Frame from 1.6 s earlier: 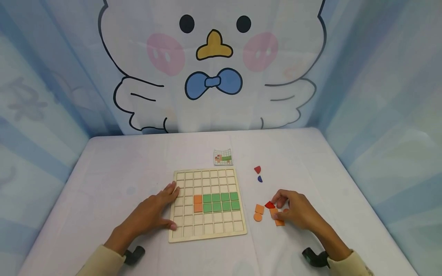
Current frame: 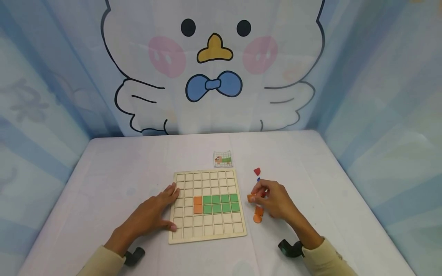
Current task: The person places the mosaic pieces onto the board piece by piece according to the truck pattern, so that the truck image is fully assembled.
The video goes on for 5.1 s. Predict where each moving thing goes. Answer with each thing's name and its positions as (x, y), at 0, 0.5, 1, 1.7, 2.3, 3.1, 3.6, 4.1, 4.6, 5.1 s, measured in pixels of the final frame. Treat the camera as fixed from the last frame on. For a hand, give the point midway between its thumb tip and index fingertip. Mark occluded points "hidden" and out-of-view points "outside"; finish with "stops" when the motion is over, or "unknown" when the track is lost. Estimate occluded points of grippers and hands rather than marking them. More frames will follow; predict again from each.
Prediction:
orange square tile: (251, 198) (225, 193) (205, 189) (197, 192) stops
red quarter-circle tile: (257, 171) (257, 171) (257, 171) (257, 171) (257, 171) (257, 171) (251, 172) (246, 172) (232, 174) (210, 182)
right hand: (252, 197) (226, 190) (206, 188) (200, 191) (223, 179) (258, 170) (254, 171) (247, 171) (234, 173) (212, 181)

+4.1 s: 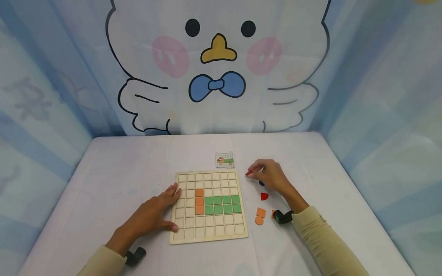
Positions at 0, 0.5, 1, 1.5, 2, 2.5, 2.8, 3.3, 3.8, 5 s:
red quarter-circle tile: (249, 173) (235, 175) (212, 183) (193, 189) (191, 193) stops
red quarter-circle tile: (264, 196) (264, 196) (264, 196) (264, 196) (264, 196) (264, 196) (264, 196) (264, 196) (264, 196) (257, 190)
right hand: (250, 172) (236, 174) (215, 182) (196, 187) (193, 190) (192, 192) (197, 187) (229, 181) (259, 189) (256, 192)

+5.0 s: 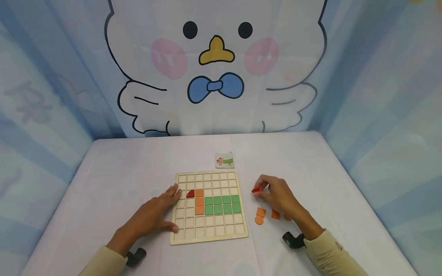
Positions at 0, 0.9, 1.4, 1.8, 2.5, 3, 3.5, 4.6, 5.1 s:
red quarter-circle tile: (256, 190) (220, 188) (194, 196) (182, 200) (180, 204) stops
blue semicircle tile: (260, 182) (260, 182) (260, 182) (260, 182) (260, 182) (260, 182) hidden (240, 188) (203, 195)
right hand: (255, 192) (221, 187) (197, 194) (186, 198) (182, 200) (209, 188) (252, 178) (241, 185) (206, 194)

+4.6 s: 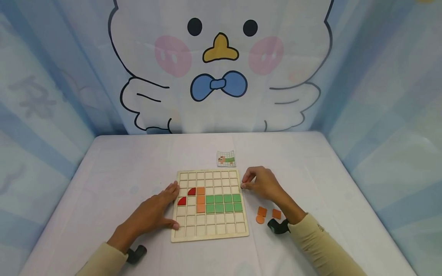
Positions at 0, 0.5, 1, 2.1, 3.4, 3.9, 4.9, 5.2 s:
blue semicircle tile: (242, 187) (205, 194) (189, 199) stops
orange square tile: (262, 212) (262, 212) (262, 212) (262, 212) (261, 211) (239, 205) (191, 208) (191, 210)
right hand: (243, 184) (208, 193) (191, 198) (197, 195) (261, 210) (239, 203) (192, 205) (192, 207)

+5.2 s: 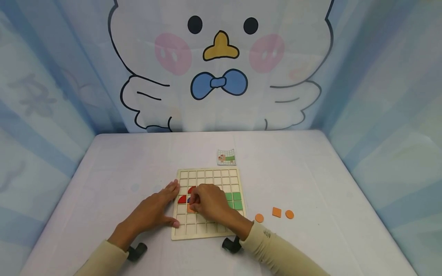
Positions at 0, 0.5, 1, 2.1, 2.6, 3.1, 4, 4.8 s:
orange square tile: (277, 212) (277, 212) hidden (257, 203) (220, 199) (186, 204) (181, 209) (182, 208)
right hand: (193, 205) (207, 199) (259, 200) (258, 202) (222, 199) (187, 202) (182, 206) (217, 197)

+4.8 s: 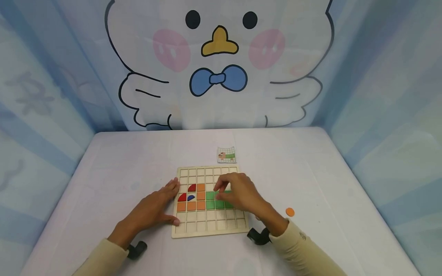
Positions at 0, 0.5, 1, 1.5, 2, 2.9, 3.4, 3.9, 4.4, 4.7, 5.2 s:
orange circle tile: (259, 216) (259, 216) (259, 216) (230, 205) (199, 210) (191, 214) stops
right hand: (217, 194) (258, 208) (259, 214) (231, 204) (199, 207) (192, 210) (192, 211) (190, 212) (201, 201) (227, 193) (277, 200)

